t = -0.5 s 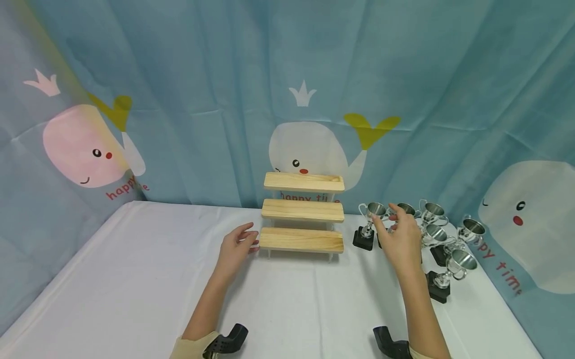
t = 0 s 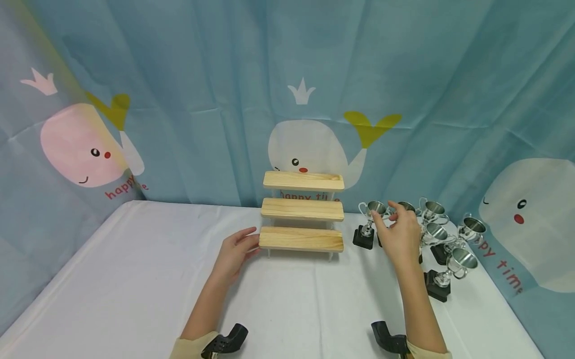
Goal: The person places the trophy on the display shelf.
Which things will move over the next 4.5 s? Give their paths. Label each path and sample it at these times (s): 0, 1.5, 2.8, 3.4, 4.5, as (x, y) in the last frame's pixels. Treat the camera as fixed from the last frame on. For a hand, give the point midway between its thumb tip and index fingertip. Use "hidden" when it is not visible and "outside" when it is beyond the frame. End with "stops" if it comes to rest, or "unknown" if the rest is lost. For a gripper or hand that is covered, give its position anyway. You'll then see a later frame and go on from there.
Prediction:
small silver trophy with black base: (369, 223) (368, 225) (374, 219) (378, 217) (371, 207)
right hand: (379, 207) (372, 212) (378, 202) (382, 201) (376, 186)

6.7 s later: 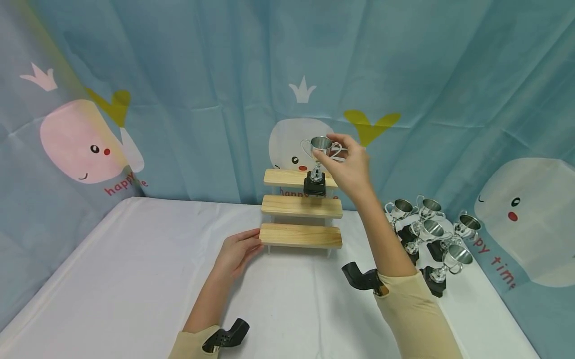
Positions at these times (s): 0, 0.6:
small silver trophy with black base: (318, 166) (303, 160)
right hand: (316, 143) (299, 137)

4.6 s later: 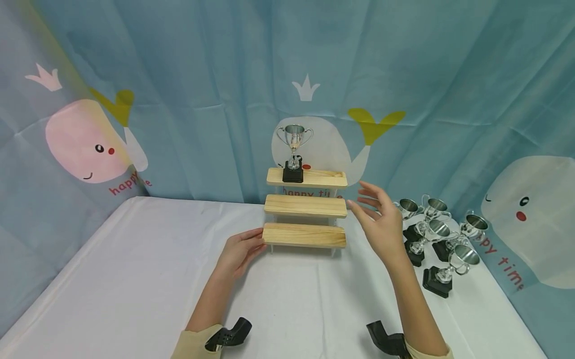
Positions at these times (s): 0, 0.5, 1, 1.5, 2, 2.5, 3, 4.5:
right hand: (350, 194) (365, 201) (376, 206) (404, 205) (447, 204) (462, 206) (471, 215) (452, 243)

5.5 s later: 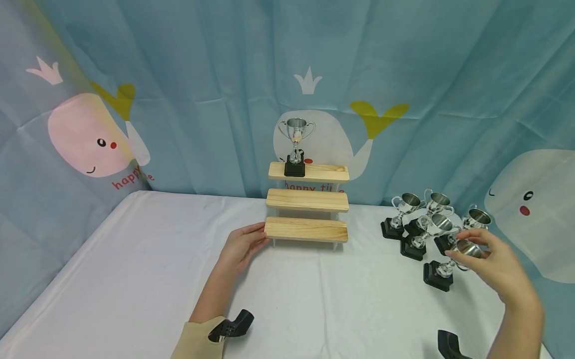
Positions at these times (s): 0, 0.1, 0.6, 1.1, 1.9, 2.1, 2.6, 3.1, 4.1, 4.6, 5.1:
small silver trophy with black base: (452, 263) (452, 263) (456, 261) (446, 258) (423, 252) (418, 249) (404, 244) (391, 237) (382, 225) (380, 218) (378, 210)
right hand: (451, 243) (452, 243) (452, 244) (445, 240) (427, 231) (420, 229) (407, 230) (390, 223) (381, 210) (376, 198) (372, 189)

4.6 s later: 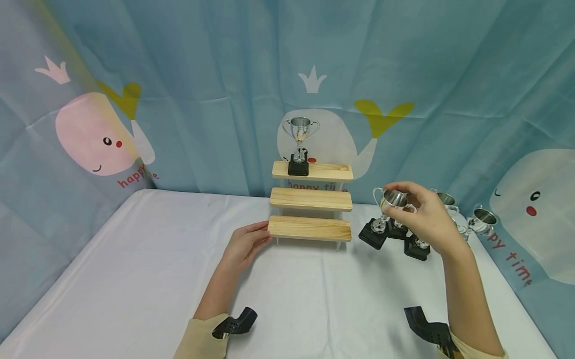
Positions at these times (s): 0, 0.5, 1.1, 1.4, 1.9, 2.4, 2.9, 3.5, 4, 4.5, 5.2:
small silver trophy with black base: (384, 217) (382, 209) (379, 197) (375, 191) (366, 184) (364, 175) (355, 166) (349, 156) (343, 150) (339, 147) (337, 147)
right hand: (380, 197) (376, 189) (373, 180) (371, 172) (361, 166) (357, 155) (353, 145) (348, 134) (341, 126) (337, 123) (335, 124)

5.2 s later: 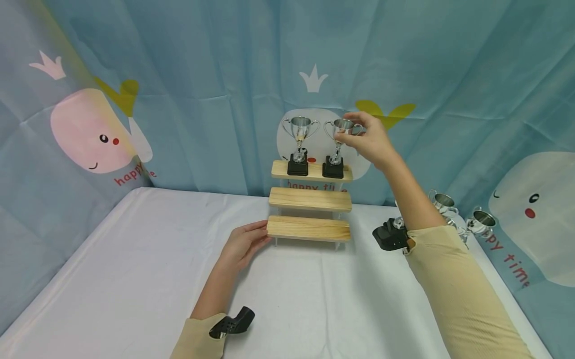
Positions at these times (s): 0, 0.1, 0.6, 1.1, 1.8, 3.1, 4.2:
right hand: (336, 124) (336, 124) (348, 125) (361, 135) (373, 155) (394, 191) (410, 202)

